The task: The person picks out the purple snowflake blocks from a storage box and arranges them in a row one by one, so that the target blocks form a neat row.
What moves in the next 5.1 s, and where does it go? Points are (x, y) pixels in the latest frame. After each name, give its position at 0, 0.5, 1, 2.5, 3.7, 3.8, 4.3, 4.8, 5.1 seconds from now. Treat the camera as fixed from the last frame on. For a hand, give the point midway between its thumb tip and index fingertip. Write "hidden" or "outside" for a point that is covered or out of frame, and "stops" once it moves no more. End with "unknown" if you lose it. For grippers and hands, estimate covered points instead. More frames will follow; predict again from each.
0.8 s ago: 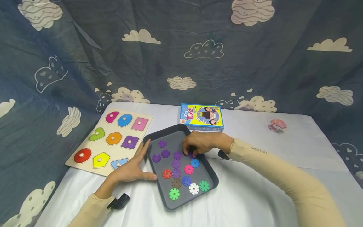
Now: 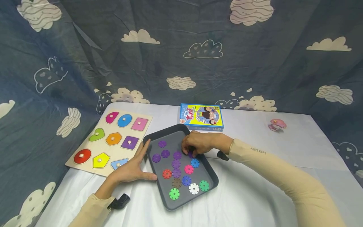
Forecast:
purple snowflake block: (191, 154) (189, 152) (190, 149) (229, 139) (228, 142) stops
right hand: (195, 155) (192, 153) (193, 147) (233, 138) (234, 140) (234, 141) (234, 140) (235, 136) (233, 133)

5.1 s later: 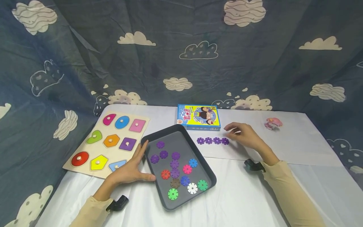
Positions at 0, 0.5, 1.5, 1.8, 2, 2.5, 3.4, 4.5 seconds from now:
right hand: (230, 132) (220, 132) (196, 143) (189, 148) (186, 150) (182, 155) (182, 156) (183, 151)

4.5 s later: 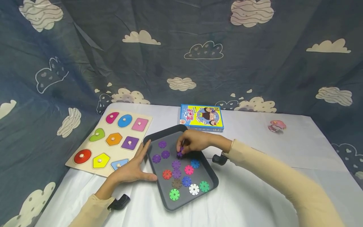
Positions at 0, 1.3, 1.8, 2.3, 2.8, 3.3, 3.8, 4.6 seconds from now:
purple snowflake block: (180, 152) (221, 135) (233, 136) (237, 141) stops
right hand: (186, 152) (226, 136) (237, 136) (242, 139) (243, 141) (242, 142) (242, 141) (239, 137)

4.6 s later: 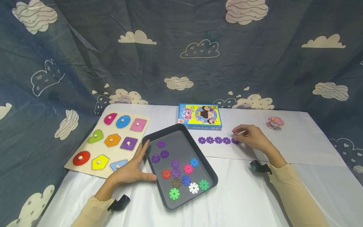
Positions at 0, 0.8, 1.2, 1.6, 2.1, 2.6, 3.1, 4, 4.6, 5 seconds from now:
purple snowflake block: (176, 164) (176, 164) (176, 164) (176, 164) (176, 164) (175, 164) (175, 164) (175, 160) (179, 151) (189, 145)
right hand: (237, 135) (214, 142) (202, 145) (186, 153) (182, 161) (179, 163) (180, 164) (181, 162) (183, 154) (192, 144)

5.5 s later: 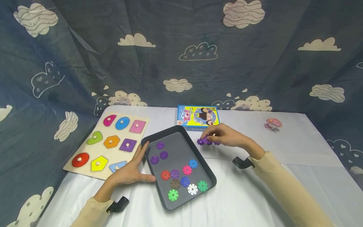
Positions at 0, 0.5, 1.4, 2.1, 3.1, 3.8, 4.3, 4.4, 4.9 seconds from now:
purple snowflake block: (204, 140) (225, 137) (239, 138) (242, 141) stops
right hand: (209, 139) (228, 136) (243, 137) (246, 140) (246, 141) (246, 141) (246, 140) (246, 139) (243, 134)

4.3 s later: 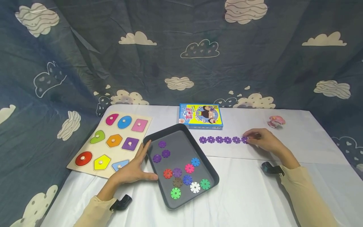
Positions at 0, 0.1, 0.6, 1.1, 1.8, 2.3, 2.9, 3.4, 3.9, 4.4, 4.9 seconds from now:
right hand: (249, 138) (249, 137) (245, 132) (232, 134) (202, 144) (188, 155) (182, 166) (181, 171) stops

